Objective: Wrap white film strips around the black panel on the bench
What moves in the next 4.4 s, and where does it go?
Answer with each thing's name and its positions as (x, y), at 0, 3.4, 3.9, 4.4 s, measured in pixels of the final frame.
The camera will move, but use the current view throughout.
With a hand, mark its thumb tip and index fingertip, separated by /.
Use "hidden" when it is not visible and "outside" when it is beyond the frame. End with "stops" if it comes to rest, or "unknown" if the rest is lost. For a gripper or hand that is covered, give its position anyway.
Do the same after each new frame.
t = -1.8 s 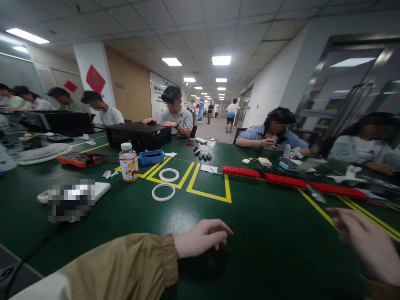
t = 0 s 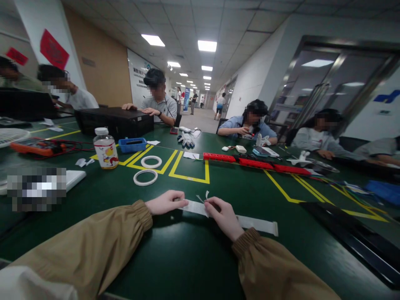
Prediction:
silvery-white flat film strip: (207, 211) (223, 214) stops
white tape roll: (145, 178) (157, 175) (171, 186) (177, 195)
left hand: (189, 203)/(180, 206) (162, 181)/(156, 181) (167, 184)/(172, 181) (177, 197)/(183, 190)

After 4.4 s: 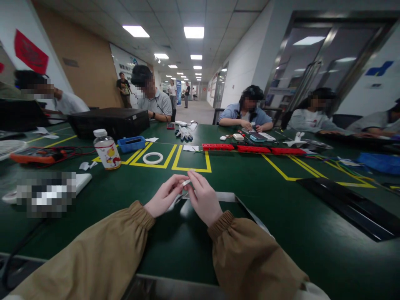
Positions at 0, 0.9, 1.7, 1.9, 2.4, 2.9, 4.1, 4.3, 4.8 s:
left hand: (184, 186)/(189, 179) (185, 187)/(183, 185) (183, 189)/(185, 196) (182, 190)/(184, 197) (190, 190)/(192, 195) (188, 188)/(188, 193) (185, 189)/(187, 192) (183, 186)/(187, 192) (182, 182)/(186, 189)
right hand: (192, 186)/(186, 172) (191, 191)/(183, 183) (197, 187)/(191, 180) (197, 187)/(190, 181) (197, 188)/(188, 182) (195, 188)/(193, 190) (193, 191)/(192, 193) (193, 191)/(191, 193) (191, 191)/(188, 192)

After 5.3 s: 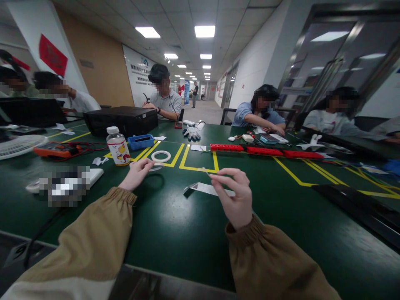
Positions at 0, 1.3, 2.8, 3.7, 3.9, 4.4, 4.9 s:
silvery-white flat film strip: (226, 193) (226, 193) (217, 193) (217, 194) (220, 193) (227, 186) (225, 186)
short white tape piece: (209, 172) (224, 176) (219, 183) (220, 184) (219, 180) (212, 172) (210, 171)
left hand: (155, 162)/(156, 166) (211, 211)/(218, 207) (218, 209)/(221, 197) (199, 189)/(199, 191) (200, 187)/(197, 188) (195, 178)/(192, 180) (194, 179)/(191, 180)
right hand: (217, 181)/(213, 179) (221, 182)/(221, 176) (221, 192)/(217, 180) (224, 188)/(220, 184) (226, 186)/(223, 180) (241, 189)/(234, 184) (233, 192)/(235, 193)

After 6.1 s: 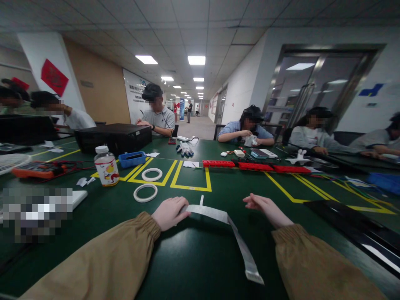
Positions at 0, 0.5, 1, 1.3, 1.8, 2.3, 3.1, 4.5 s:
silvery-white flat film strip: (221, 216) (219, 213) (220, 211) (220, 211) (217, 209) (217, 208) (216, 210) (214, 213)
black panel: (356, 229) (353, 228) (321, 217) (264, 205) (214, 205) stops
short white tape piece: (202, 201) (200, 197) (201, 196) (201, 195) (198, 192) (198, 193) (200, 196) (201, 195)
left hand: (191, 212)/(187, 209) (188, 207)/(187, 206) (189, 206)/(186, 205) (189, 205)/(187, 204) (185, 202)/(185, 199) (187, 206)/(186, 201) (184, 206)/(189, 200) (201, 205)/(206, 193)
right hand: (251, 195)/(245, 201) (326, 217)/(348, 225) (285, 203)/(291, 212) (243, 201)/(247, 199) (222, 227)/(213, 221) (229, 211)/(221, 214) (223, 209)/(217, 202) (223, 216)/(214, 211)

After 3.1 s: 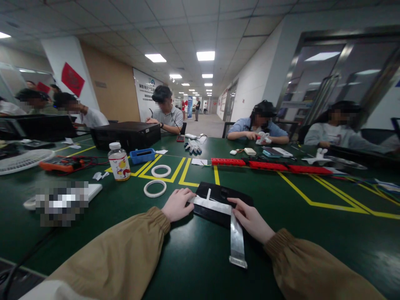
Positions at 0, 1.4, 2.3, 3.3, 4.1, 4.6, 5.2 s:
silvery-white flat film strip: (225, 209) (223, 210) (221, 208) (217, 210) (222, 214) (232, 214) (281, 196)
black panel: (223, 205) (223, 205) (223, 205) (223, 205) (225, 207) (235, 208) (289, 196)
short white tape piece: (209, 194) (210, 193) (208, 194) (208, 195) (209, 196) (218, 195) (274, 179)
left hand: (193, 203)/(197, 198) (210, 204)/(215, 192) (210, 211)/(212, 196) (208, 210)/(202, 193) (212, 219)/(205, 195) (211, 220)/(212, 197) (211, 221)/(214, 203)
right hand: (233, 209)/(227, 201) (233, 216)/(223, 210) (230, 215)/(224, 207) (229, 214)/(225, 205) (216, 223)/(220, 198) (222, 221)/(227, 203) (267, 199)/(284, 191)

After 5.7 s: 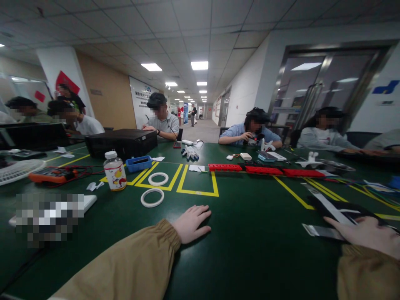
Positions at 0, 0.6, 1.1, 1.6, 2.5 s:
silvery-white flat film strip: (341, 217) (343, 227) stops
short white tape piece: (350, 212) (357, 220) stops
right hand: (323, 211)/(357, 217) (296, 203)/(310, 200) (199, 281)/(188, 273) (202, 279)/(190, 271) (202, 277)/(190, 267)

